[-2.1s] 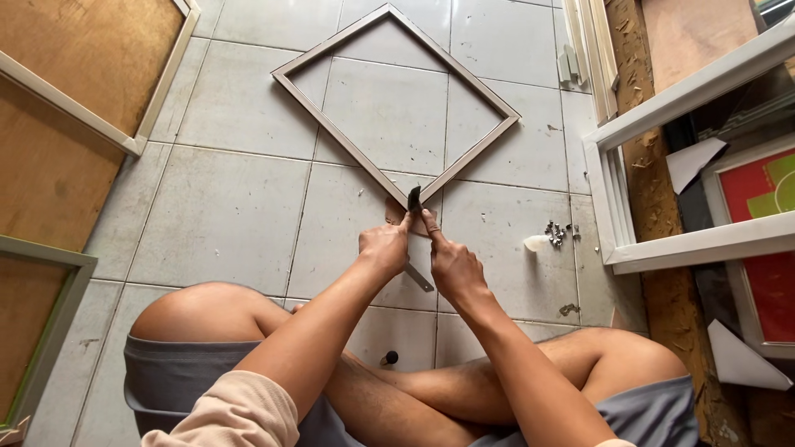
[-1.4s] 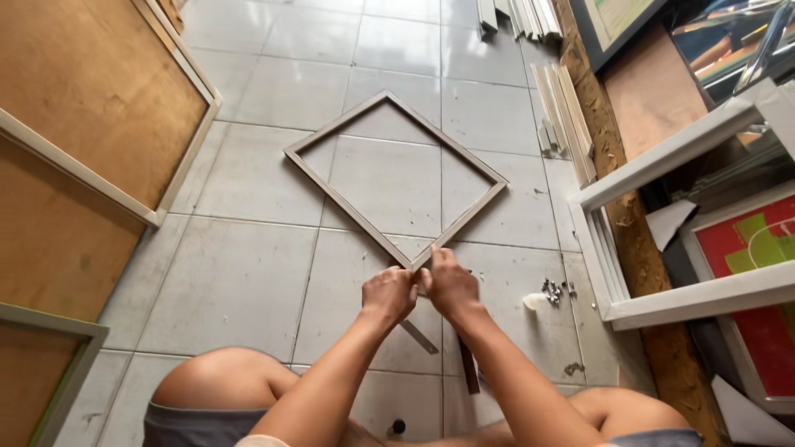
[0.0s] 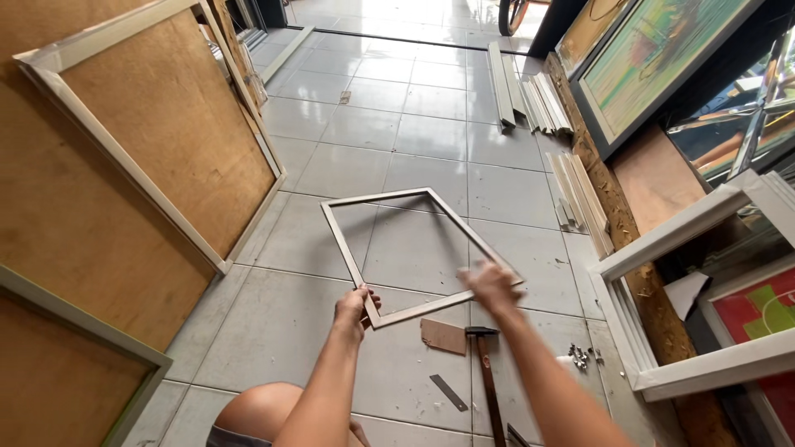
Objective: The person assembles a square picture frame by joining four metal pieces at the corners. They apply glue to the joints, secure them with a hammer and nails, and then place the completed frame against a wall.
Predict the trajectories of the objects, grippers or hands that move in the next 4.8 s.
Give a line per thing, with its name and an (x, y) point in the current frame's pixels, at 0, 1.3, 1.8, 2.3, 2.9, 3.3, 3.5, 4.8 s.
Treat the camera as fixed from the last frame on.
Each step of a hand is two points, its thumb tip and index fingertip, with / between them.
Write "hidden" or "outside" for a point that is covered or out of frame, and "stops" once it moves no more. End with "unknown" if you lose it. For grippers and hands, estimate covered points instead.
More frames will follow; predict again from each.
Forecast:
brown metal picture frame: (416, 256) (303, 152) (158, 125) (117, 172) stops
left hand: (365, 284)/(371, 290) (265, 237)/(262, 235) (202, 233)/(194, 232) (335, 315)/(329, 296) (408, 313)/(402, 276) (453, 309)/(447, 282) (419, 317)/(417, 292) (477, 249)/(470, 237)
right hand: (460, 269)/(472, 264) (312, 190)/(323, 187) (178, 182)/(198, 159) (303, 265)/(305, 269) (447, 279)/(458, 274) (438, 294)/(451, 294) (430, 303)/(440, 299) (526, 238)/(535, 240)

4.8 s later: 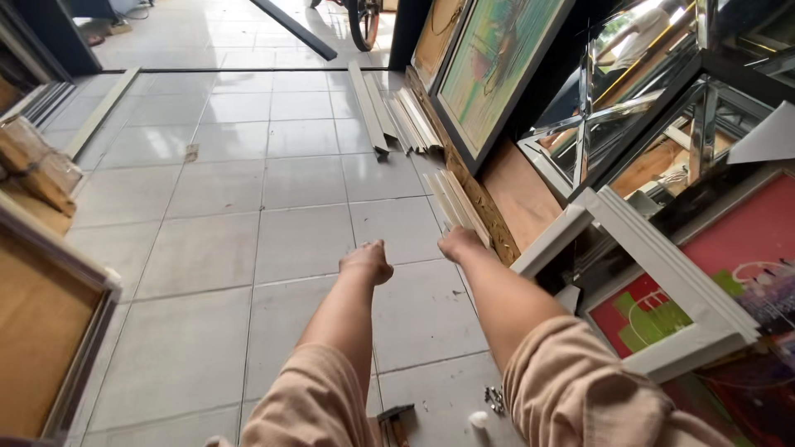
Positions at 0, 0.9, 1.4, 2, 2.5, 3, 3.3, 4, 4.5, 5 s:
wooden-handled hammer: (397, 426) (397, 426) (397, 426) (397, 426) (397, 426) (397, 426) (397, 426) (397, 426) (397, 426) outside
bundle of beige frame strips: (455, 211) (472, 189) (476, 198) (442, 202) (388, 228) (327, 275) (270, 328) outside outside outside
left hand: (385, 268)/(377, 250) (418, 278)/(416, 255) (429, 282)/(428, 259) (406, 236)/(403, 234) (419, 250)/(379, 252) (348, 303)/(334, 301) (287, 353)/(258, 342) outside outside/(165, 428) outside
right hand: (443, 241)/(454, 238) (468, 226)/(495, 219) (455, 229)/(476, 223) (433, 238)/(446, 232) (369, 272)/(392, 260) (294, 331)/(309, 316) (236, 407)/(241, 386) outside outside/(203, 427) outside/(375, 430)

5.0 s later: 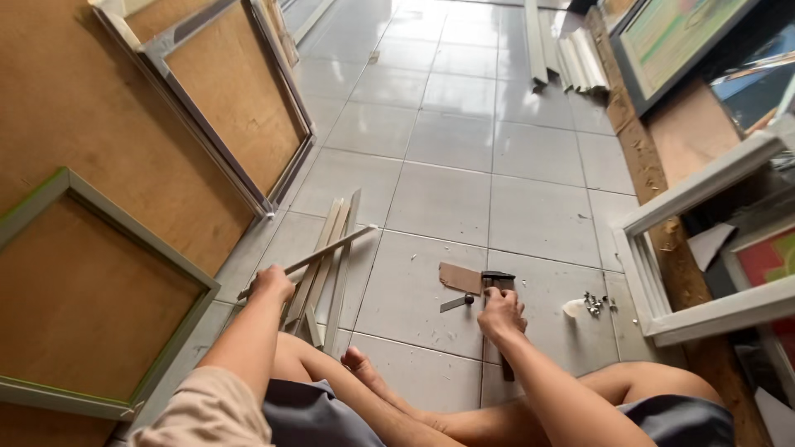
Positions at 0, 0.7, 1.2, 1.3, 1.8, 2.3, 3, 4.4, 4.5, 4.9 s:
wooden-handled hammer: (502, 317) (493, 285) (451, 312) (460, 348) stops
short beige frame piece: hidden hidden (381, 245) (404, 259) (409, 254) (412, 257) (417, 262) (445, 276) (444, 285) (448, 283)
short beige frame piece: hidden hidden (390, 247) (416, 263) (420, 258) (457, 281) (459, 271) (481, 264) (482, 264) (469, 266)
small brown wooden pad: (460, 278) (460, 278) (460, 278) (460, 278) (427, 297) (437, 319) stops
left hand: (293, 284)/(278, 276) (328, 307)/(300, 317) (400, 257)/(393, 256) (419, 262)/(413, 262) (423, 260)/(413, 252) (454, 288)/(459, 279) (444, 258)/(427, 273) (446, 285)/(445, 270) (443, 292)/(449, 281) (450, 291)/(452, 278)
right hand: (482, 314)/(487, 292) (490, 298)/(492, 279) (450, 315)/(447, 307) (455, 299)/(457, 300) (436, 317)/(430, 300) (467, 275)/(465, 278) (474, 272)/(472, 272) (484, 276)/(487, 278) (484, 274)/(487, 277) (472, 276)/(476, 282)

